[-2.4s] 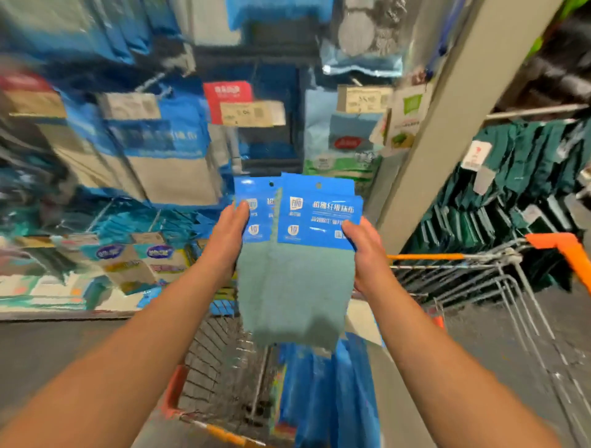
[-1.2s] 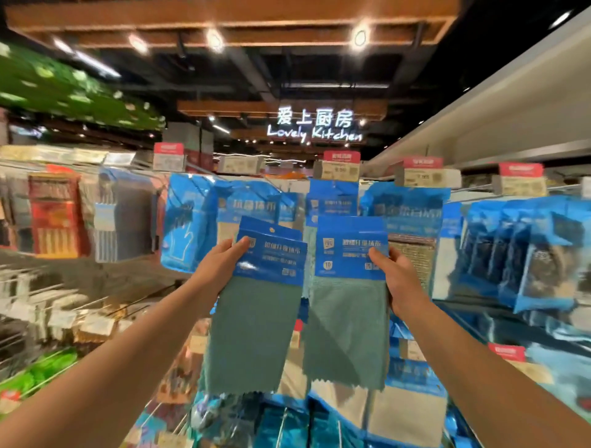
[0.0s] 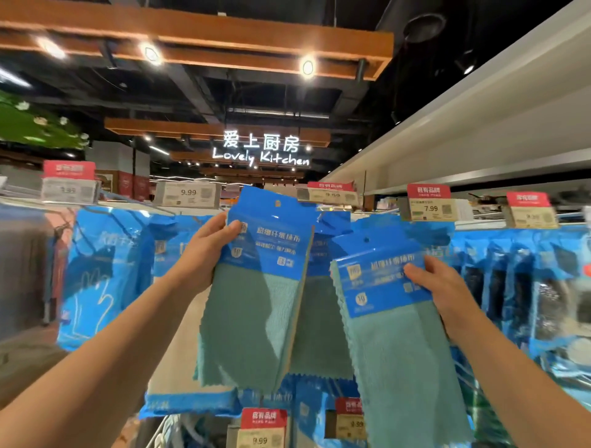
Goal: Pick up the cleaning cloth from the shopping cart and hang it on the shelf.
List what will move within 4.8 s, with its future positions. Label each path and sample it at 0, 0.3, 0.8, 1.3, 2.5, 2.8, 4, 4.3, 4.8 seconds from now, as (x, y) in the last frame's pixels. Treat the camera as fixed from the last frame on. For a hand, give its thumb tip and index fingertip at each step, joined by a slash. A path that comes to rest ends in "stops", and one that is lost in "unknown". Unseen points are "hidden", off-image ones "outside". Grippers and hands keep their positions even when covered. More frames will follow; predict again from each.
green microfiber cloth pack: (400, 334) (358, 317) (345, 296) (340, 304) (321, 225) hidden hidden hidden hidden
green microfiber cloth pack: (257, 291) (253, 279) (246, 269) (240, 276) (311, 342) (328, 313) (308, 289) stops
left hand: (240, 225)/(249, 219) (240, 209)/(250, 203) (234, 202)/(242, 198) (224, 208)/(231, 206) (293, 239)/(288, 225) (312, 191)/(299, 178) (318, 321)/(321, 308) (431, 447)/outside outside
right hand: (408, 274)/(394, 259) (376, 258)/(375, 252) (357, 240)/(357, 237) (346, 232)/(348, 235) (340, 270)/(347, 260) (352, 251)/(355, 238) (353, 328)/(364, 313) outside unknown

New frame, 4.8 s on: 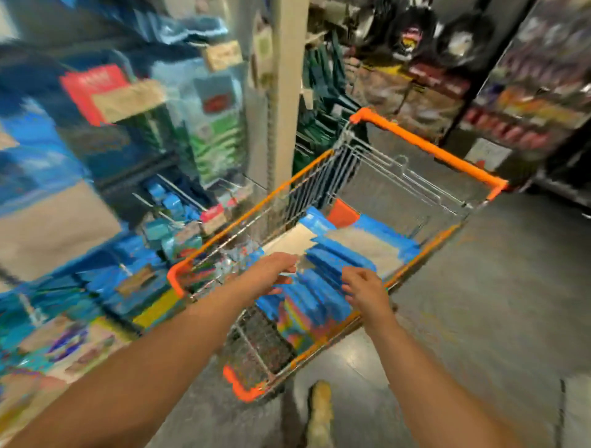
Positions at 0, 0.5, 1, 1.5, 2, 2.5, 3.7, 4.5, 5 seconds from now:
white cleaning cloth in blue packet: (368, 246) (373, 236) (351, 234) (321, 233) (318, 234) (228, 258) hidden outside hidden
white cleaning cloth in blue packet: hidden hidden (393, 235) (367, 252) (362, 232) (289, 195) outside outside outside
left hand: (295, 257)/(298, 261) (341, 228)/(306, 231) (320, 253)/(312, 253) (293, 247)/(291, 243) (286, 251)/(279, 245) (186, 282)/(187, 277) outside outside outside
right hand: (337, 270)/(340, 278) (383, 230)/(382, 247) (361, 253)/(376, 251) (376, 236)/(401, 257) (372, 236)/(382, 236) (295, 164)/(283, 166) outside outside outside

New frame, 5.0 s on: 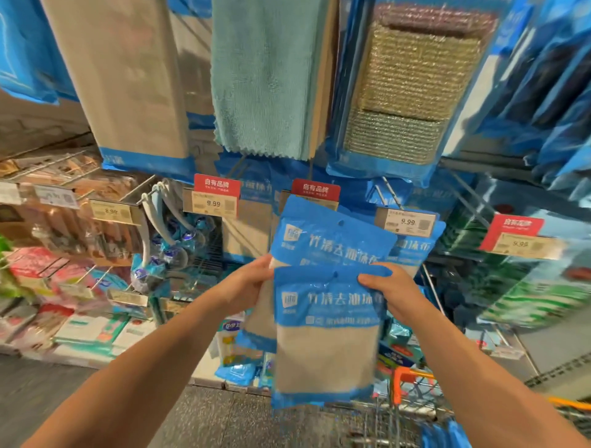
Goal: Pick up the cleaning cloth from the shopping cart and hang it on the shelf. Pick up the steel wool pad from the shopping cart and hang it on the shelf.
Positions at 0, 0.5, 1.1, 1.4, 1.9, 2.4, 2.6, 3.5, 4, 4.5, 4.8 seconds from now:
white cleaning cloth in blue packet: (319, 247) (326, 248) (309, 226) (310, 215) (302, 212) (302, 212) hidden hidden hidden hidden hidden
white cleaning cloth in blue packet: (328, 334) (336, 324) (316, 306) (315, 297) (306, 281) (301, 277) (294, 264) (294, 256) stops
left hand: (290, 274)/(300, 259) (305, 196)/(294, 180) (297, 180)/(294, 184) (295, 184)/(288, 181) (290, 202)/(283, 197) (295, 176)/(284, 194) (295, 175)/(284, 196) (310, 241)/(311, 254) (476, 401)/(476, 412) outside outside
right hand: (354, 280)/(362, 281) (350, 282)/(353, 278) (329, 249)/(334, 243) (323, 242)/(330, 237) (326, 251)/(338, 243) (320, 226)/(325, 227) (325, 211)/(334, 218) (345, 288)/(358, 290) outside outside outside

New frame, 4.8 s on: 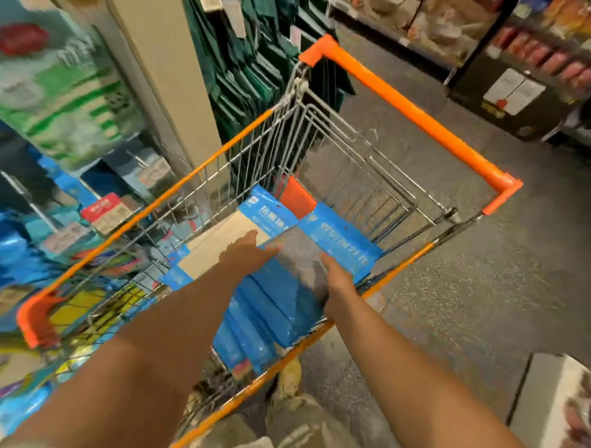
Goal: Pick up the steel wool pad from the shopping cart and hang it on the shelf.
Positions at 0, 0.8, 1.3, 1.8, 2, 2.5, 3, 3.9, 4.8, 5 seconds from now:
silver scouring pad in blue packet: (305, 263) (209, 280) (172, 272) (121, 281) (125, 286) (101, 300) (70, 319) (35, 333) outside outside
silver scouring pad in blue packet: hidden (299, 268) (281, 254) (261, 231) (259, 230) (205, 267) (150, 306) (127, 306) outside outside
silver scouring pad in blue packet: hidden hidden hidden (301, 269) (301, 269) (301, 269) (293, 266) (281, 260) hidden hidden
left hand: (280, 246)/(255, 232) (188, 287)/(186, 277) (148, 289)/(143, 283) (101, 299)/(79, 292) (103, 297)/(94, 287) (92, 265)/(106, 271) (121, 313)/(105, 298) (81, 328)/(61, 306) outside outside
right hand: (314, 251)/(316, 259) (311, 259)/(324, 281) (304, 278)/(303, 280) (269, 237)/(270, 247) (269, 239)/(271, 242) (230, 242)/(228, 235) (303, 265)/(317, 286) (314, 270)/(310, 276) outside outside

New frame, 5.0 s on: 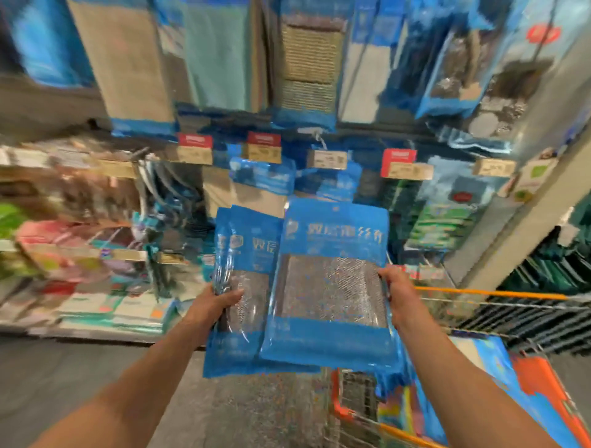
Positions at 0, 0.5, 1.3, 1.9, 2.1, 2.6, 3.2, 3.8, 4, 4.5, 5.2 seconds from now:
silver scouring pad in blue packet: (248, 296) (240, 284) (365, 260) (330, 242) (348, 231) (359, 221) (338, 202) (328, 195) (327, 195) (325, 193) (330, 193)
silver scouring pad in blue packet: (331, 286) (294, 300) (466, 274) (447, 240) (445, 246) (455, 246) (442, 219) (431, 202) (432, 207) (431, 209) (417, 210)
left hand: (245, 293)/(238, 288) (249, 290)/(246, 281) (354, 250)/(347, 246) (311, 233)/(311, 226) (325, 225)/(327, 217) (336, 213)/(337, 208) (316, 190)/(321, 187) (308, 176)/(315, 174) (307, 178)/(316, 176) (306, 173)/(314, 172) (310, 173)/(317, 171)
right hand: (371, 275)/(363, 272) (337, 272)/(335, 270) (458, 236)/(457, 233) (444, 219)/(444, 214) (448, 225)/(448, 221) (457, 226)/(458, 220) (437, 208)/(438, 201) (417, 189)/(420, 182) (415, 194)/(419, 186) (415, 197)/(419, 191) (410, 193)/(410, 189)

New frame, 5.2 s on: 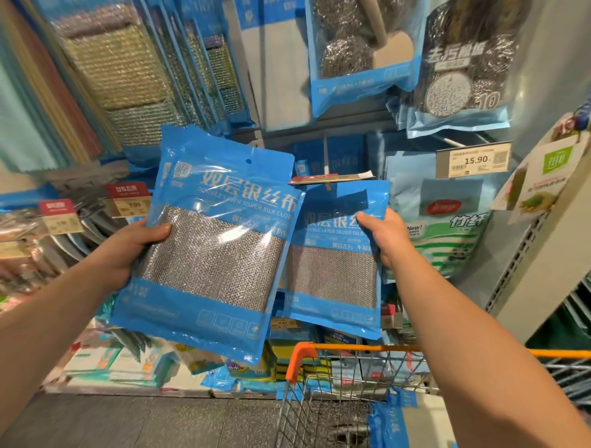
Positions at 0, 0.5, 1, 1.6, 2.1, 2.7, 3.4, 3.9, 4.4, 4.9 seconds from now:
silver scouring pad in blue packet: (214, 249) (222, 254) (231, 286) (315, 353) (365, 318) (332, 278) (332, 291) (325, 275) (336, 277) (336, 280)
silver scouring pad in blue packet: (334, 261) (336, 236) (330, 188) stops
left hand: (172, 229)/(181, 225) (180, 235)/(187, 233) (195, 271)/(198, 271) (283, 286)/(290, 263) (310, 196)/(298, 174) (306, 179)/(297, 152) (307, 179)/(290, 145) stops
right hand: (357, 217)/(358, 210) (362, 219)/(372, 226) (273, 262)/(277, 249) (362, 273)/(374, 258) (387, 251)/(391, 242) (365, 220)/(369, 213) (368, 232)/(370, 226) (359, 212)/(364, 209) (365, 209)/(369, 203) (369, 210)/(372, 204)

